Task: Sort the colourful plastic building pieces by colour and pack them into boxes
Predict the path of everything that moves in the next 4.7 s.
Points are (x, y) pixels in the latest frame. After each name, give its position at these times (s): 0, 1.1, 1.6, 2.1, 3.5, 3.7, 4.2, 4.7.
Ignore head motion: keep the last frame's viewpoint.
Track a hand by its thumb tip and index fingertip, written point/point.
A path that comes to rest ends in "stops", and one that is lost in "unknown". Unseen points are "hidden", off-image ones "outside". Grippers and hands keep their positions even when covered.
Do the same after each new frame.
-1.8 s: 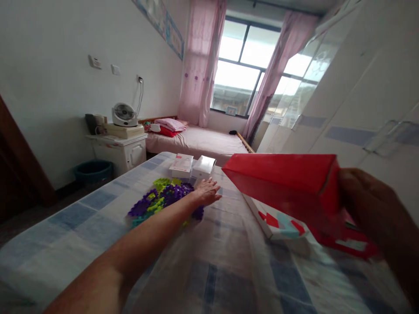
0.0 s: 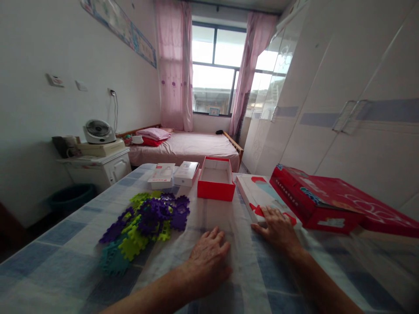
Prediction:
red open box with white interior: (217, 178) (217, 178) (217, 178) (217, 178) (260, 162) (253, 166) (221, 172) (215, 173)
white patterned box lid: (263, 197) hidden hidden (221, 161) (213, 180) (216, 180) (213, 193) (213, 195)
left hand: (231, 271)/(230, 250) (231, 261)/(233, 245) (230, 262)/(233, 246) (229, 262)/(233, 244) (209, 186)/(209, 188) (210, 184)/(209, 186) (201, 185)/(205, 187) (213, 217)/(219, 218)

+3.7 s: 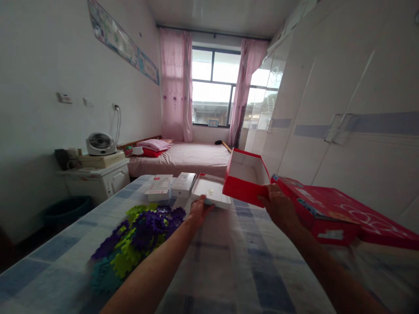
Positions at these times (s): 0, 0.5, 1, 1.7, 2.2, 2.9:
red open box with white interior: (247, 177) (216, 183) (211, 185) stops
white patterned box lid: (211, 191) (209, 205) stops
left hand: (206, 195)/(205, 197) (197, 197)/(202, 198) (207, 230)/(214, 231) (214, 233)/(221, 237) stops
right hand: (262, 195)/(262, 190) (228, 195)/(229, 191) (233, 203)/(230, 187) (313, 214)/(320, 210) (325, 214)/(327, 209) (350, 220)/(364, 211)

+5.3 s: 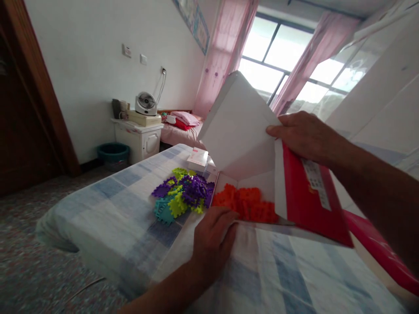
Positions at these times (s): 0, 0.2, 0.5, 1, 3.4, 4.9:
red shoebox with hinged lid: (268, 179) (252, 164) (247, 164) (235, 159) (248, 183) (287, 192)
bunch of orange plastic pieces: (244, 204) (231, 191) (218, 192) (212, 185) (219, 211) (214, 206)
left hand: (233, 223)/(238, 216) (224, 214)/(229, 211) (223, 211)/(228, 209) (223, 211)/(229, 209) (216, 203)/(223, 194) (251, 258)/(262, 257)
right hand: (271, 127)/(275, 137) (253, 117)/(253, 124) (237, 118)/(241, 124) (229, 121)/(227, 127) (242, 140)/(231, 140) (305, 196)/(303, 198)

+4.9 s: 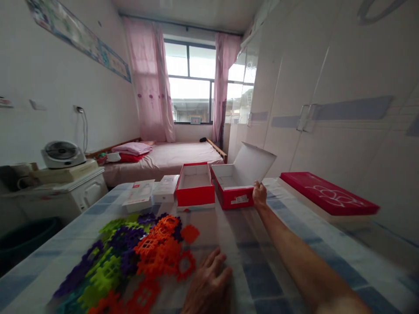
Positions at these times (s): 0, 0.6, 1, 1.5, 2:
beige box with crimson flower lid: (324, 197) (329, 197) (331, 200) (344, 209) (340, 209)
left hand: (220, 285)/(231, 273) (223, 281)/(233, 275) (225, 279)/(232, 273) (253, 281)/(264, 273) (288, 290)/(303, 283)
right hand: (251, 180)/(252, 181) (335, 214)/(341, 208) (329, 220)/(330, 220) (334, 229)/(337, 232) (349, 226)/(357, 217)

